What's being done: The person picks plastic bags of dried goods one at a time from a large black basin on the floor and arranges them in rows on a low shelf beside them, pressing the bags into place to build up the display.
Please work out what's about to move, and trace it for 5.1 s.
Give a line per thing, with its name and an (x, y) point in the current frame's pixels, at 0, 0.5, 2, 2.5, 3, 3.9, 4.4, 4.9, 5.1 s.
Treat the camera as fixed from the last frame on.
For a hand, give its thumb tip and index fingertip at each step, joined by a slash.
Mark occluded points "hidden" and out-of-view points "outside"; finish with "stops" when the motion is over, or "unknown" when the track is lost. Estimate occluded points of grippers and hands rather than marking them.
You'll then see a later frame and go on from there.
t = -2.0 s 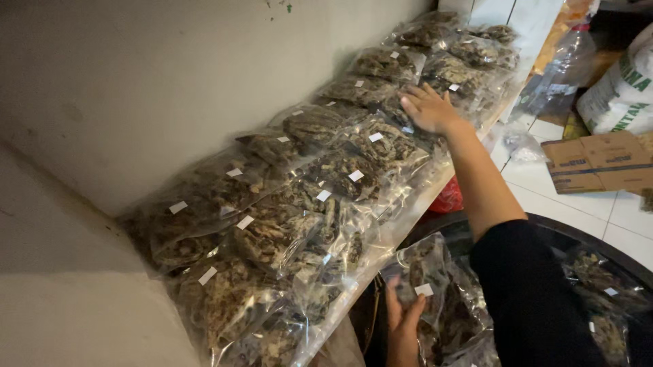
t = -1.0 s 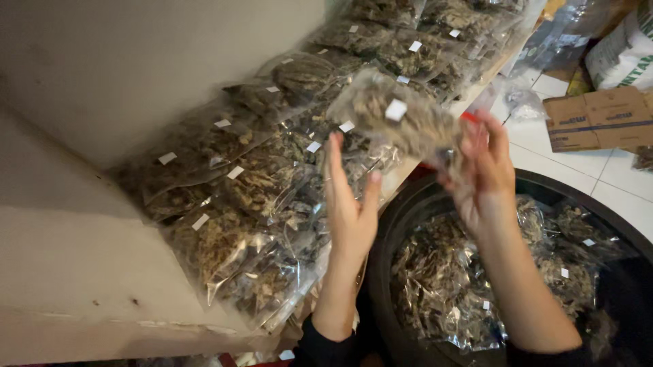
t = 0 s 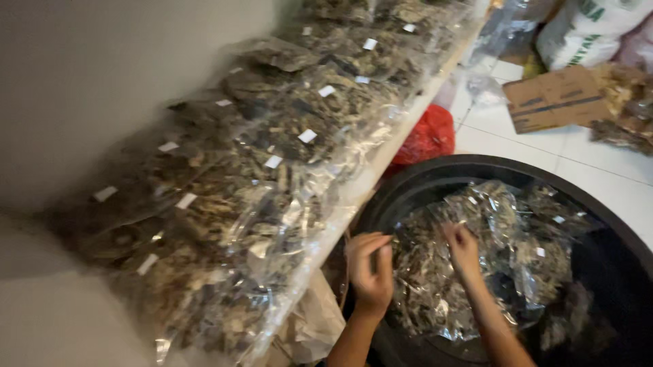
clear bag of dried leaves: hidden hidden hidden hidden (452, 294) (523, 168) (278, 157) (291, 165) (274, 151)
clear bag of dried leaves: hidden hidden (439, 268) (434, 272) (439, 248) (389, 262) (360, 257) (371, 251) (366, 249)
left hand: (387, 244)/(383, 236) (445, 288)/(435, 276) (430, 258)/(440, 264) (418, 262)/(427, 266) (415, 267)/(426, 248) (378, 274)/(364, 247) (377, 273)/(359, 248) (387, 271)/(369, 247) (385, 269)/(370, 248)
right hand: (441, 223)/(436, 224) (462, 314)/(464, 324) (459, 271)/(458, 267) (480, 241)/(473, 243) (484, 302)/(485, 277) (552, 180)/(566, 166) (304, 164)/(306, 168) (334, 159)/(356, 177) (308, 150)/(324, 163)

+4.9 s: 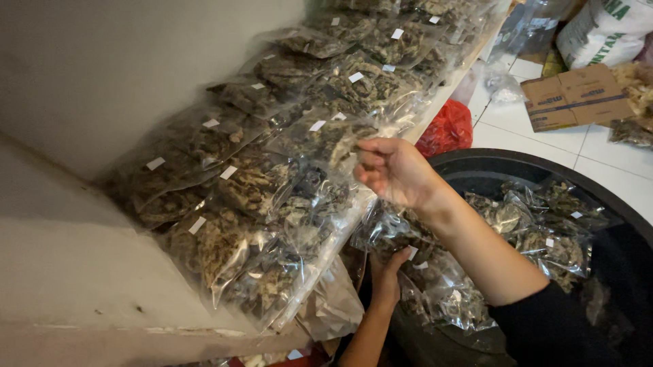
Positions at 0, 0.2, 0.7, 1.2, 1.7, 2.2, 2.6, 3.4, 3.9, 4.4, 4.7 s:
clear bag of dried leaves: (326, 143) (309, 131) (309, 138) stops
clear bag of dried leaves: (393, 232) (388, 231) (410, 227) (461, 206) (358, 85) (363, 86) stops
clear bag of dried leaves: hidden hidden (442, 262) (449, 259) (428, 233) (436, 225) (454, 208) (212, 110) (214, 105) (215, 110) (222, 110)
left hand: (407, 253)/(389, 231) (405, 251)/(390, 232) (406, 248)/(399, 235) (430, 241)/(413, 227) (422, 234)/(402, 216) (417, 229)/(410, 215) (421, 238)/(411, 212) (367, 236)/(369, 231) (377, 244)/(376, 231) (390, 250)/(392, 237) (419, 264)/(420, 254)
right hand: (365, 140)/(385, 157) (338, 133)/(354, 145) (477, 180)/(477, 191) (521, 204)/(504, 201) (401, 77)/(392, 79) (526, 168)/(506, 160) (476, 242)/(475, 219) (231, 124)/(237, 118) (171, 135)/(179, 110) (237, 111)/(206, 88) (377, 171)/(359, 156)

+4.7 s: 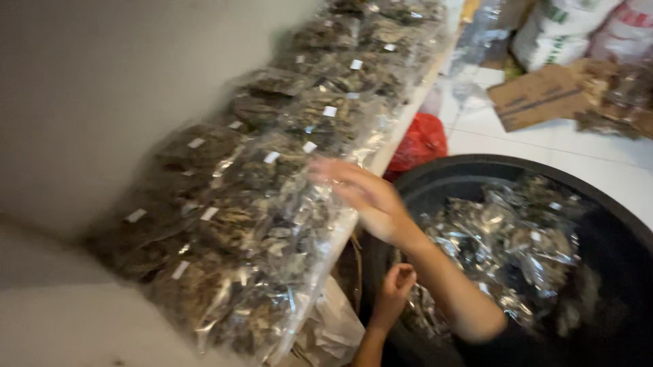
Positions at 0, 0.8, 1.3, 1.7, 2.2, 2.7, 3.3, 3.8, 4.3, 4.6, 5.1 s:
clear bag of dried leaves: hidden hidden hidden hidden hidden (506, 328) (502, 319) (478, 164) (344, 75) stops
clear bag of dried leaves: hidden hidden hidden (450, 291) (451, 279) (441, 285) (443, 287) (423, 275) (396, 247) (408, 244) (265, 204)
left hand: (412, 278)/(412, 268) (438, 272)/(432, 245) (457, 301)/(432, 260) (466, 287)/(449, 264) (436, 282)/(460, 287) (451, 297)/(450, 291) (436, 279)/(442, 281) (404, 275)/(402, 261) (372, 257)/(361, 237) (368, 257)/(351, 235) (287, 306)/(254, 263)
right hand: (349, 196)/(331, 183) outside/(426, 358) (467, 319)/(495, 316) (477, 301)/(484, 304) (482, 304)/(477, 305) (467, 324)/(515, 339) (487, 304)/(496, 309) (524, 166)/(523, 162) (367, 62)/(398, 41) (435, 169)/(419, 163) (302, 215)/(284, 191)

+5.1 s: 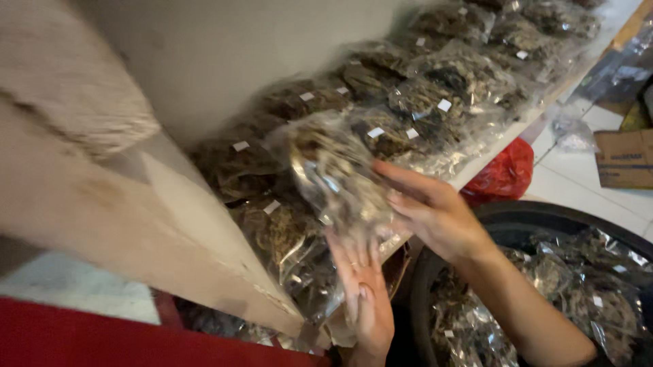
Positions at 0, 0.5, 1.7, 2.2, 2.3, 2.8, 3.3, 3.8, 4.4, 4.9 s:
clear bag of dried leaves: (335, 175) (302, 220) (273, 208) (257, 204) stops
clear bag of dried leaves: hidden hidden hidden hidden hidden hidden hidden (540, 313) (522, 314) (512, 300)
left hand: (362, 280)/(332, 228) (373, 274)/(336, 236) (367, 279)/(334, 249) (519, 344)/(519, 323) (515, 350)/(507, 328) (520, 337)/(519, 328) (521, 331)/(521, 323) (532, 336)/(516, 296) (527, 335)/(510, 311) (520, 324)/(518, 310)
right hand: (394, 200)/(380, 172) (357, 190)/(333, 184) (260, 222)/(248, 191) (519, 322)/(521, 323) (520, 341)/(520, 347) (556, 295)/(546, 295) (553, 292)/(541, 289) (592, 333)/(588, 328) (531, 360)/outside outside

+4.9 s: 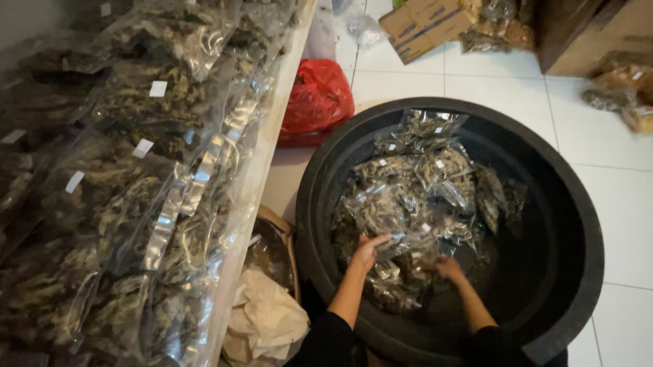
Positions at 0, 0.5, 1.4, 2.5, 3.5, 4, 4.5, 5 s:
clear bag of dried leaves: hidden hidden (393, 284) hidden outside stops
clear bag of dried leaves: (423, 245) (428, 229) (389, 223) (297, 241) (294, 215) (278, 210) (303, 110) outside
clear bag of dried leaves: (380, 212) (384, 228) (371, 217) hidden hidden hidden (263, 231) (247, 203)
left hand: (393, 229)/(389, 216) (375, 219)/(382, 221) (361, 220)/(370, 219) (290, 260)/(280, 242) (299, 248)/(288, 225) (257, 232)/(260, 212) (253, 245)/(263, 231) (236, 240)/(241, 222)
right hand: (413, 260)/(424, 259) (436, 245)/(443, 234) (384, 285)/(388, 275) (157, 199)/(131, 209) (262, 235)/(247, 153) (362, 190)/(331, 183) (381, 123)/(360, 118) outside

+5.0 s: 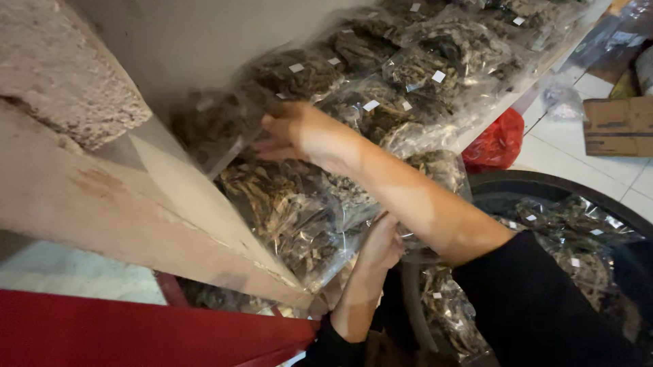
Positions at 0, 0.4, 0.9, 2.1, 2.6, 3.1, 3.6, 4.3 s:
clear bag of dried leaves: (434, 189) (445, 197) (380, 192) (396, 109) (353, 30) (344, 48) stops
clear bag of dried leaves: hidden hidden hidden hidden hidden hidden (481, 274) (483, 257)
left hand: (403, 207)/(411, 198) (408, 214)/(421, 195) (353, 206)/(349, 183) (392, 179)/(367, 148) (395, 179)/(376, 141) (478, 259)/(471, 225) (478, 284)/(465, 264) (481, 253)/(467, 246)
right hand: (262, 117)/(260, 103) (358, 213)/(320, 182) (371, 88)/(317, 69) (438, 136)/(423, 108) (367, 61)/(333, 40) (499, 230)/(501, 216) (481, 289)/(474, 293) (490, 273)/(490, 260)

